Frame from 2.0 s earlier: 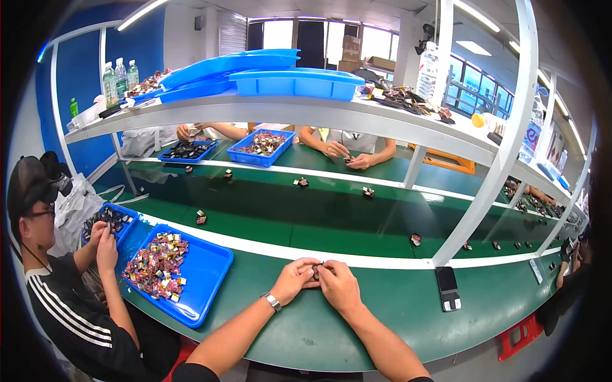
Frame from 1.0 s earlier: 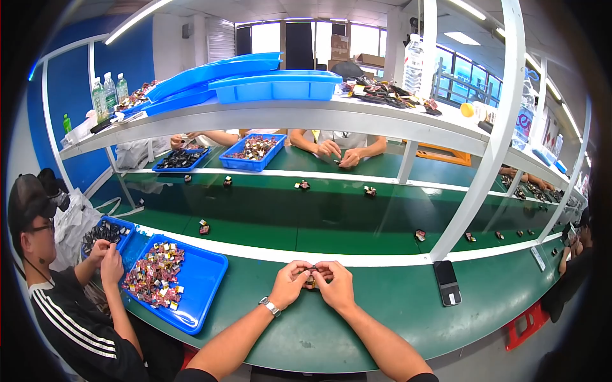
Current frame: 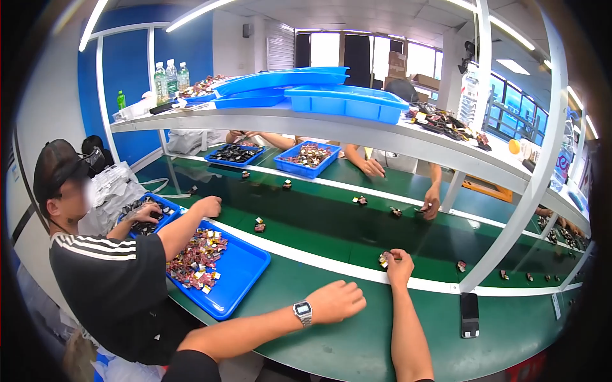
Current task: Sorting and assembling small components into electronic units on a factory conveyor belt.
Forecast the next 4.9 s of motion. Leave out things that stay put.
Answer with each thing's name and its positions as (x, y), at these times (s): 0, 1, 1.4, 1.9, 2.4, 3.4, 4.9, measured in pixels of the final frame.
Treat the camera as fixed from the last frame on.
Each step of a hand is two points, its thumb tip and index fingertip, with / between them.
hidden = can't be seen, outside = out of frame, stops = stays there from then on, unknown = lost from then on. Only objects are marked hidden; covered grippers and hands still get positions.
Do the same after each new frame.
small black electronic unit with wires: (384, 260) (441, 266) stops
small black electronic unit with wires: (259, 225) (259, 225) (273, 216) (344, 239) (378, 279) (354, 277) (346, 278)
left hand: (347, 305)/(350, 302) (303, 311)/(308, 306) (289, 330)/(291, 326) (293, 300)/(294, 297) (343, 276)/(350, 281) (340, 287)/(348, 276) (349, 285)/(357, 279)
right hand: (389, 255)/(393, 252) (271, 237)/(281, 232) (265, 237)/(279, 229) (320, 261)/(327, 244) (354, 296)/(357, 273) (350, 292)/(350, 286) (354, 292)/(354, 287)

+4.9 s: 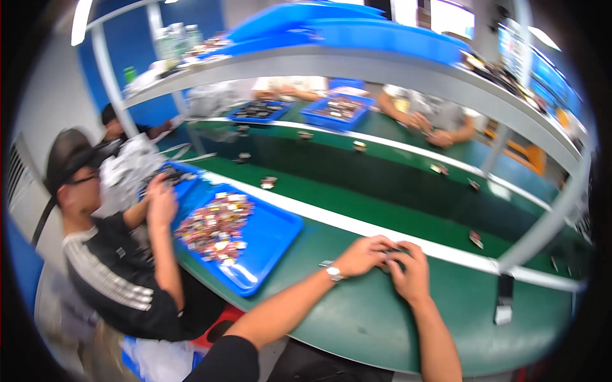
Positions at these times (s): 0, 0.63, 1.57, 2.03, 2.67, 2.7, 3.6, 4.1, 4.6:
small black electronic unit with wires: (392, 257) (396, 254) (383, 256) (384, 253) (389, 252) (389, 252) (381, 255) (381, 255) (379, 260)
left hand: (386, 255)/(394, 248) (391, 255)/(398, 248) (374, 254)/(385, 246) (377, 252)/(386, 245) (383, 251)/(393, 244) (381, 250)/(392, 243) (378, 253)/(386, 245) (377, 252)/(385, 246) (376, 250)/(380, 246)

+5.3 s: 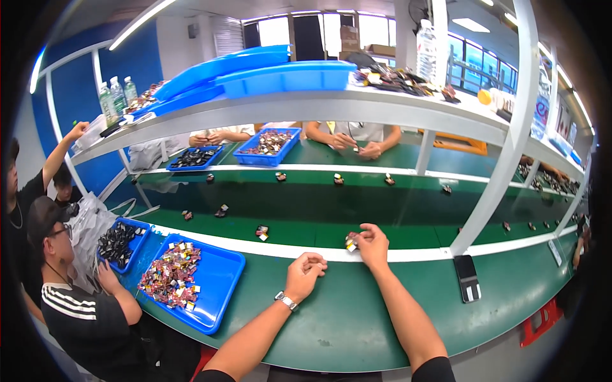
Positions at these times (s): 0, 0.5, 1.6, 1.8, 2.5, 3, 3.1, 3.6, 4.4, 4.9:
small black electronic unit with wires: (352, 243) (375, 231) stops
small black electronic unit with wires: (262, 232) (264, 238) (331, 274) (328, 277) (330, 271) (332, 275) stops
left hand: (321, 265)/(322, 260) (342, 289)/(340, 279) (322, 265)/(326, 265) (322, 267)/(323, 269) (323, 272)/(329, 259) (325, 275)/(333, 261) (325, 276)/(333, 261) (325, 273)/(330, 262) (326, 278)/(331, 262) (325, 271)/(330, 263)
right hand: (356, 236)/(361, 229) (261, 234)/(280, 231) (338, 281)/(335, 263) (336, 282)/(331, 270) (335, 275)/(337, 268) (336, 273)/(333, 270) (336, 273)/(334, 269) (335, 275)/(332, 272) stops

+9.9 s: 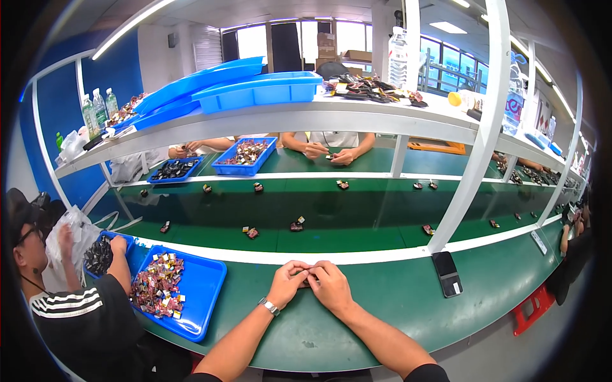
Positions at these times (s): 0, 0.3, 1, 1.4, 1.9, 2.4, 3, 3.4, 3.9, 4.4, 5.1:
small black electronic unit with wires: (309, 277) (310, 281) (353, 236) (372, 233) stops
small black electronic unit with wires: (297, 224) (297, 224) (297, 224) (300, 226) (298, 246) (300, 286) (316, 281) stops
left hand: (307, 272)/(309, 267) (304, 272)/(306, 267) (303, 268)/(298, 280) (304, 275)/(291, 285) (301, 270)/(291, 283) (312, 276)/(315, 274) stops
right hand: (311, 276)/(313, 271) (314, 273)/(315, 267) (360, 229)/(361, 226) (311, 235)/(329, 221) (314, 250)/(325, 231) (320, 286)/(322, 257) (325, 275)/(323, 266) (320, 283)/(318, 277) (321, 283)/(318, 280) (315, 287)/(315, 281) (314, 283)/(311, 277)

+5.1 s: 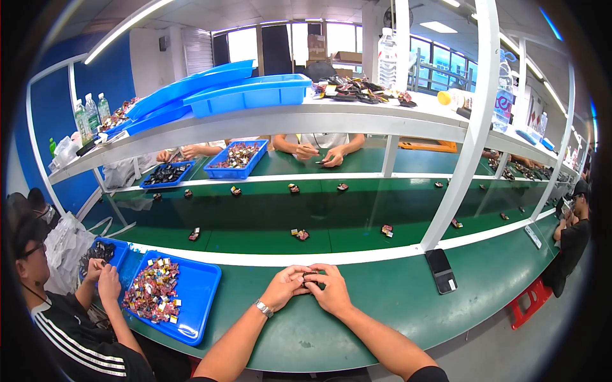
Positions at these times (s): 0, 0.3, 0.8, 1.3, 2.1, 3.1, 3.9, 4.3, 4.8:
small black electronic unit with wires: (308, 281) (307, 280) (307, 276) (308, 279) (310, 281) (316, 250) (309, 242) stops
small black electronic unit with wires: (300, 234) (300, 234) (300, 234) (300, 234) (300, 234) (300, 234) (334, 236) (278, 300) (298, 286)
right hand: (308, 284)/(306, 278) (308, 282)/(305, 276) (310, 281)/(305, 273) (311, 278)/(310, 272) (314, 274)/(315, 268) (322, 243)/(323, 242) (343, 243)/(351, 229) (316, 290)/(308, 269) (316, 287)/(313, 280)

